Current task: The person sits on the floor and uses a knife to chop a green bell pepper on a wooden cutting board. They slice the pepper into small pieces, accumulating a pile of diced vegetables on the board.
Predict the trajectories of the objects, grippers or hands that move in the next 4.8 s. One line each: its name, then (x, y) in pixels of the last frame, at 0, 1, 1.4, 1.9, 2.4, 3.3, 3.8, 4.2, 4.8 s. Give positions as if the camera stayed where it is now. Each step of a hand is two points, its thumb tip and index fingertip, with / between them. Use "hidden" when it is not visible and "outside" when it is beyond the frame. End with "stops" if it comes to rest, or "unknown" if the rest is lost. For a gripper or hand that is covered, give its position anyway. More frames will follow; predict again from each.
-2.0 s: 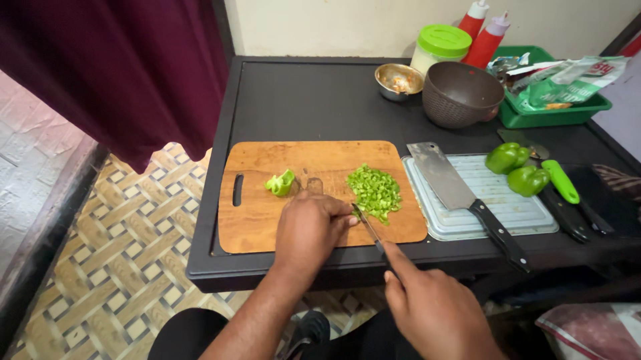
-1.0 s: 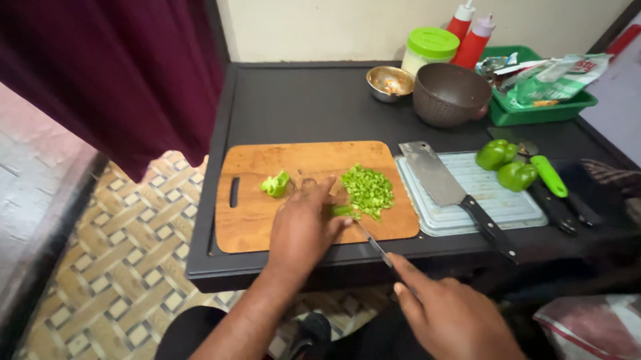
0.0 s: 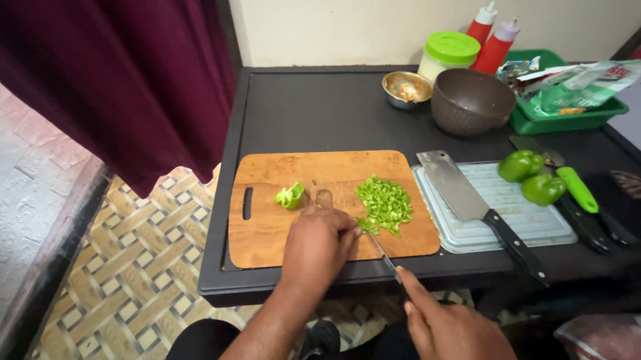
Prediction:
small black-handled knife: (394, 270) (394, 254) (367, 240) (388, 261) (370, 248) (418, 232) (440, 226) (429, 190) (441, 191)
left hand: (357, 231)/(351, 231) (357, 234)/(349, 223) (354, 231)/(351, 227) (352, 228)/(347, 224) (348, 231)/(348, 224) (341, 217)/(339, 214) (341, 215)/(338, 215) (340, 212)/(338, 210) (351, 213)/(350, 212)
right hand: (413, 314)/(403, 268) (411, 298)/(400, 248) (371, 265)/(370, 233) (398, 295)/(393, 250) (378, 273)/(371, 240) (430, 266)/(431, 239) (461, 245)/(458, 225) (438, 206)/(442, 186) (587, 248)/(613, 212)

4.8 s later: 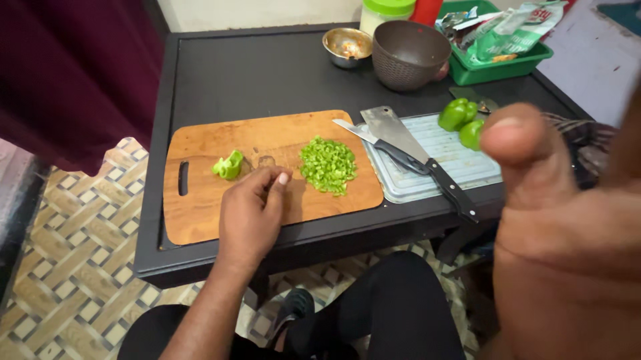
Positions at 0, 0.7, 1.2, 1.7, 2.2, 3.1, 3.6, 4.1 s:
small black-handled knife: (379, 144) (379, 144) (371, 142) (382, 138) (337, 219) (301, 228) (278, 211) (323, 238)
green bell pepper chunk: (228, 165) (228, 165) (227, 167) (272, 188) (265, 205) (266, 203) (264, 201) (223, 192)
left hand: (284, 177)/(285, 177) (279, 180)/(277, 176) (234, 181)/(216, 159) (252, 208)/(259, 193) (251, 210)/(234, 195) (256, 230)/(254, 209) (265, 223)/(258, 214) (228, 206)/(217, 200)
right hand: (496, 182)/(520, 146) (365, 223)/(368, 184) (379, 148)/(384, 126) (391, 160)/(398, 142) (344, 238)/(351, 211) (318, 260)/(304, 220) (297, 245)/(284, 206) (344, 271)/(329, 232)

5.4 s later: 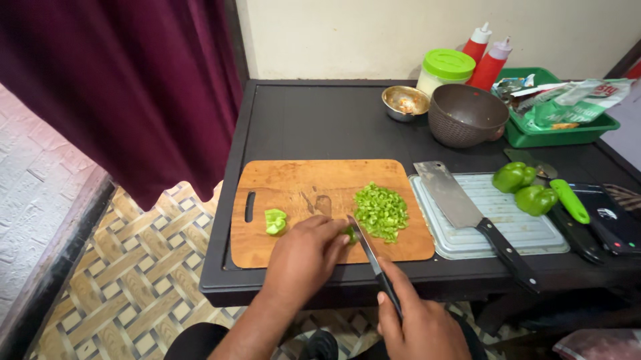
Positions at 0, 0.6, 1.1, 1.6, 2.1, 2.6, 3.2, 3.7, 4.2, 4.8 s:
small black-handled knife: (377, 269) (369, 263) (362, 261) (361, 267) (395, 277) (389, 265) (380, 271) (385, 267) (371, 252) (376, 262)
small green bell pepper piece: (351, 234) (344, 223) (341, 231) (344, 224) (353, 228) (352, 239) (355, 239) (350, 230) (352, 233) (349, 237)
left hand: (346, 239)/(349, 226) (341, 227)/(338, 221) (337, 230)/(337, 223) (334, 232)/(329, 223) (343, 233)/(348, 227) (342, 241)/(350, 232) (353, 245)/(357, 236) (356, 240)/(347, 227) (354, 238)/(349, 229) (349, 239)/(346, 228)
right hand: (379, 297)/(381, 253) (375, 292)/(372, 249) (366, 281)/(366, 247) (376, 309)/(371, 266) (404, 307)/(402, 263) (395, 293)/(396, 253) (385, 297)/(384, 255) (393, 298)/(391, 254) (380, 282)/(377, 248) (389, 300)/(383, 258)

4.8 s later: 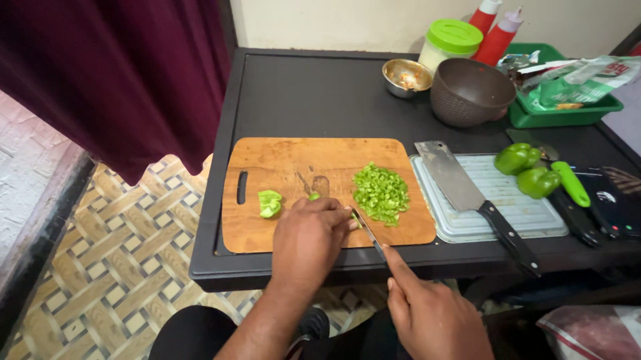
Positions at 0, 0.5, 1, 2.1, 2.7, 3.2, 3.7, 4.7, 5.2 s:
small black-handled knife: (379, 249) (382, 259) (365, 230) (382, 261) (388, 252) (400, 250) (395, 253) (390, 258) (376, 237)
small green bell pepper piece: (353, 223) (356, 218) (359, 213) (355, 215) (362, 221) (357, 216) (365, 216) stops
left hand: (352, 225)/(349, 213) (352, 222)/(350, 216) (351, 220)/(347, 219) (347, 222)/(343, 224) (357, 228)/(361, 218) (361, 231)/(359, 200) (360, 230)/(357, 220) stops
right hand: (392, 288)/(386, 244) (395, 300)/(388, 254) (373, 266)/(370, 230) (399, 304)/(391, 261) (403, 287)/(395, 245) (408, 283)/(406, 242) (405, 285)/(403, 242) (403, 302)/(397, 255) (388, 277)/(385, 239)

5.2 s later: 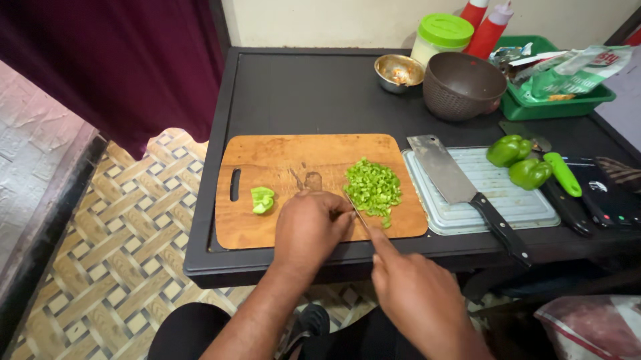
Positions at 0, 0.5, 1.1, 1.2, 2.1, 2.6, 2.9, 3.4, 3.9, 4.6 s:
small black-handled knife: (368, 229) (383, 238) (381, 252) (382, 251) (375, 244) (373, 243) (364, 231) (374, 238) (364, 240) (362, 238)
left hand: (350, 216)/(345, 213) (349, 218)/(343, 204) (344, 215)/(340, 210) (344, 216)/(340, 213) (347, 216)/(345, 201) (344, 214)/(344, 210) (343, 216)/(340, 212) (345, 214)/(340, 205) (340, 211)/(337, 210) (334, 209)/(336, 205)
right hand: (380, 268)/(376, 231) (397, 276)/(392, 233) (397, 289)/(388, 248) (397, 288)/(391, 246) (384, 276)/(381, 236) (384, 278)/(378, 232) (372, 267)/(369, 225) (385, 270)/(380, 228) (378, 276)/(373, 239) (377, 277)/(373, 237)

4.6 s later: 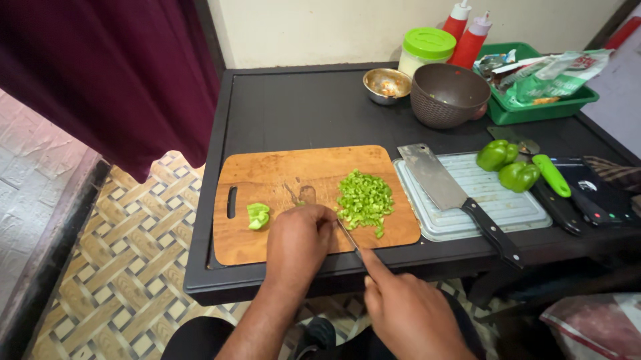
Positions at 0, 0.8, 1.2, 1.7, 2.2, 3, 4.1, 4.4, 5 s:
small black-handled knife: (358, 251) (402, 266) (414, 280) (371, 261) (368, 250) (370, 256) (355, 254) (341, 237) (353, 256)
left hand: (329, 224)/(331, 219) (378, 242)/(377, 236) (371, 229)/(370, 229) (300, 229)/(309, 214) (305, 229)/(309, 227) (331, 233)/(325, 230) (324, 231)/(322, 226) stops
right hand: (373, 289)/(368, 250) (416, 301)/(406, 260) (429, 314)/(419, 272) (390, 286)/(382, 248) (376, 269)/(369, 233) (376, 288)/(374, 236) (367, 288)/(361, 245) (358, 277)/(351, 241) (368, 291)/(357, 246)

